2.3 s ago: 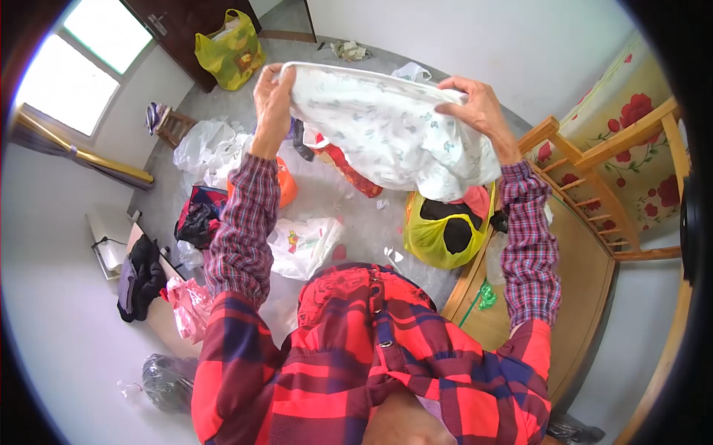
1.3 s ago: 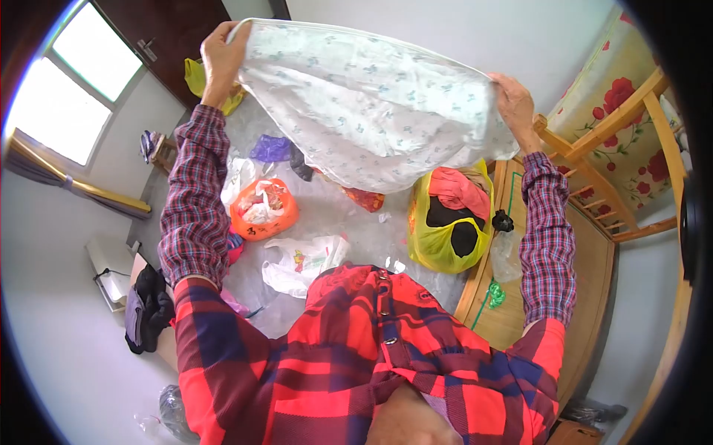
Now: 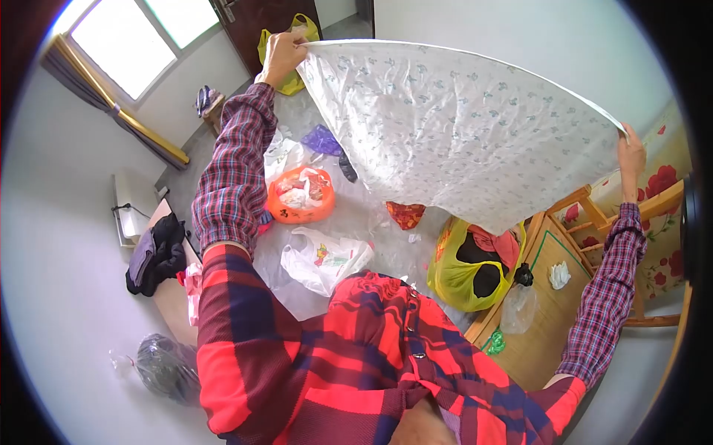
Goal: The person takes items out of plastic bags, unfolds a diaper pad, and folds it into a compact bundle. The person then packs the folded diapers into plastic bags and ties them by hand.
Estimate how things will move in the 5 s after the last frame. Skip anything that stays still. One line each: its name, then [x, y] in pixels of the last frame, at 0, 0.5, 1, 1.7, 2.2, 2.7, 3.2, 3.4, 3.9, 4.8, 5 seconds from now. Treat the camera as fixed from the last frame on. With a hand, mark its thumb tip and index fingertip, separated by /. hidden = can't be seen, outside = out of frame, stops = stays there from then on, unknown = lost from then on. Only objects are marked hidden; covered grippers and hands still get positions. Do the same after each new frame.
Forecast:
white patterned diaper pad: [451, 128] [456, 134] [392, 148] [345, 306] [343, 299] [356, 285] [383, 256] [406, 251] [409, 255] [416, 189] [402, 178]
left hand: [302, 45]/[305, 41] [290, 30]/[294, 23] [242, 198]/[241, 198] [244, 354]/[244, 352] [233, 347]/[235, 342] [227, 328]/[226, 322] [293, 254]/[294, 245] [389, 250]/[399, 244] [409, 242]/[426, 235] [421, 132]/[421, 124] [349, 104]/[349, 97]
right hand: [623, 130]/[623, 120] [626, 138]/[626, 134] [509, 265]/[503, 259] [480, 332]/[465, 321] [484, 316]/[470, 304] [496, 306]/[486, 298] [474, 249]/[469, 248] [422, 248]/[412, 238] [413, 245]/[420, 201] [438, 228]/[434, 221] [472, 225]/[468, 217]

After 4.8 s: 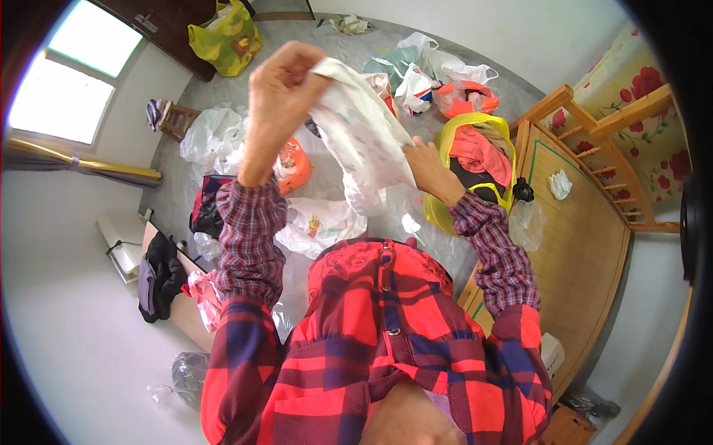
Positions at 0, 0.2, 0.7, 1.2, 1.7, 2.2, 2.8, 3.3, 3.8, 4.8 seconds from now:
white patterned diaper pad: [362, 133] [345, 126] [359, 111] [406, 79] [390, 184] [418, 186] [425, 172] [441, 180] [442, 196] [370, 250]
left hand: [333, 72]/[331, 64] [260, 71]/[258, 64] [249, 75]/[247, 69] [208, 27]/[226, 19] [347, 104]/[349, 93] [340, 168]/[370, 174] [340, 173]/[369, 195] [381, 194]/[388, 190] [372, 210]/[382, 196] [284, 268]/[304, 265]
right hand: [407, 166]/[400, 159] [442, 154]/[436, 146] [479, 80]/[485, 73] [567, 77]/[574, 71] [445, 183]/[442, 176] [454, 182]/[449, 173] [409, 163]/[399, 150] [483, 181]/[472, 167] [500, 185]/[487, 170] [449, 253]/[431, 254]

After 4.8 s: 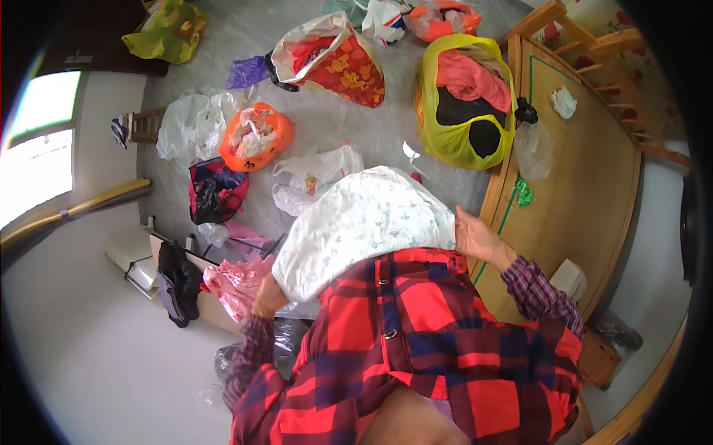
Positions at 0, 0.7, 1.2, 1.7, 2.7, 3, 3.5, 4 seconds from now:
white patterned diaper pad: [365, 222] [355, 243] [360, 239] [362, 226] [343, 227] [335, 186] [311, 141] [315, 134]
left hand: [281, 262]/[302, 250] [283, 311]/[289, 303] [292, 306]/[300, 306] [339, 301]/[329, 283] [302, 289]/[307, 272] [262, 217]/[263, 214] [337, 172]/[334, 159] [335, 169]/[329, 144]
right hand: [453, 212]/[433, 215] [379, 249]/[382, 244] [420, 230]/[411, 219] [448, 240]/[418, 229] [426, 198]/[414, 198] [420, 137]/[413, 139] [348, 181]/[338, 158] [367, 188]/[348, 147]

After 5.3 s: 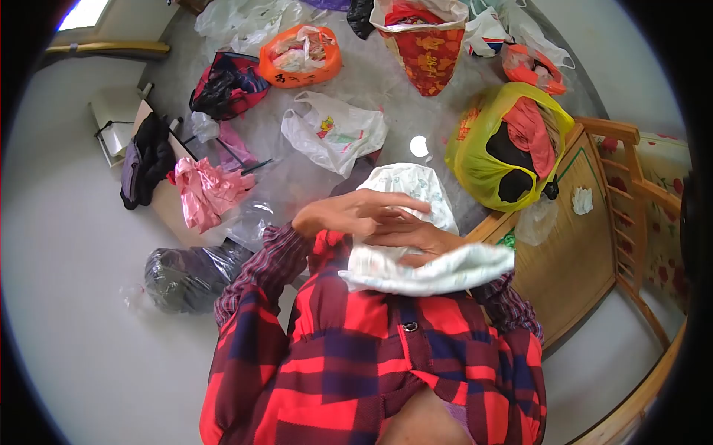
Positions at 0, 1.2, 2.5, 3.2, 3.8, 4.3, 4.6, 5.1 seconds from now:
white patterned diaper pad: [412, 239] [415, 227] [407, 231] [418, 207] [413, 200] [414, 192] [421, 158] [429, 133]
left hand: [377, 256]/[407, 228] [382, 241]/[380, 237] [369, 240]/[383, 177] [380, 241]/[397, 208] [392, 186]/[392, 178] [371, 211]/[386, 188] [378, 137]/[388, 132] [385, 141]/[398, 150]
right hand: [394, 260]/[372, 238] [476, 254]/[471, 226] [454, 270]/[473, 235] [474, 235]/[467, 226] [453, 213]/[449, 182] [446, 217]/[444, 199] [453, 170]/[454, 153] [446, 159]/[448, 148]

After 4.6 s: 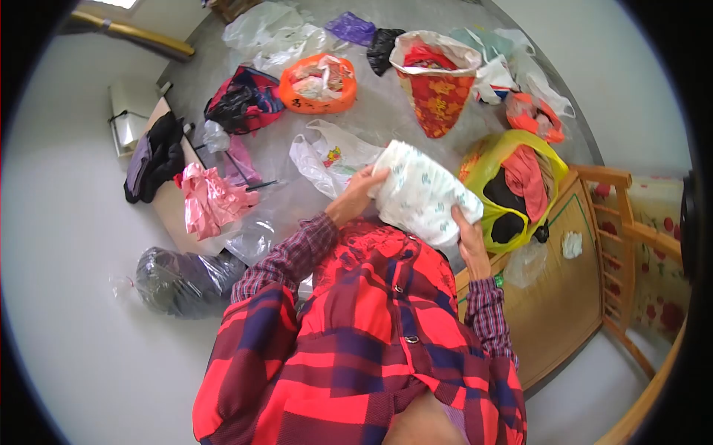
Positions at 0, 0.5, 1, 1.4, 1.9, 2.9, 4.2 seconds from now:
white patterned diaper pad: [423, 195] [433, 173] [423, 165] [453, 193] [459, 205] [366, 135] [317, 76]
left hand: [387, 172]/[396, 168] [393, 176]/[403, 186] [411, 149]/[418, 143] [445, 169]/[443, 178] [439, 173]/[445, 183] [375, 160]/[376, 138] [323, 66]/[329, 77]
right hand: [452, 208]/[454, 193] [447, 198]/[449, 188] [444, 199]/[432, 184] [479, 196]/[468, 188] [501, 202]/[474, 190] [371, 126]/[363, 128] [353, 57]/[353, 65]

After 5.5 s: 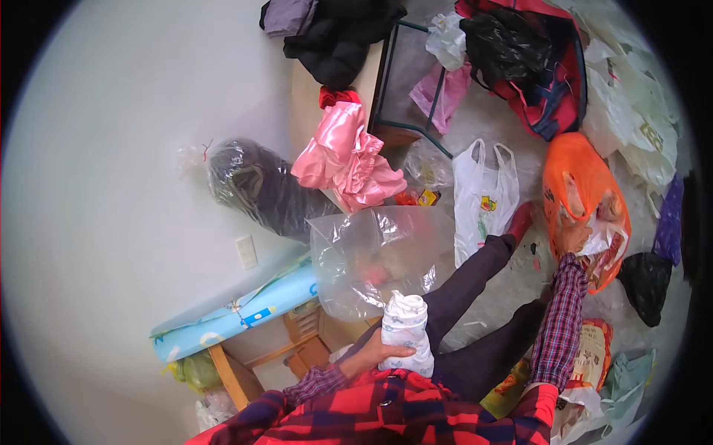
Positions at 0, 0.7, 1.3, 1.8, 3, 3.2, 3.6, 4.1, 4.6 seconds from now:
white patterned diaper pad: [405, 334] [404, 358] [343, 435] [413, 380] outside outside outside outside outside
small knotted translucent white plastic bag with contents: [579, 228] [586, 316] outside outside outside outside outside outside outside
left hand: [411, 352]/[412, 322] [401, 378]/[426, 354] [343, 439]/outside [400, 390]/[441, 379] outside outside outside outside outside
right hand: [562, 219]/[587, 212] [596, 316]/[599, 295] outside outside outside outside unknown

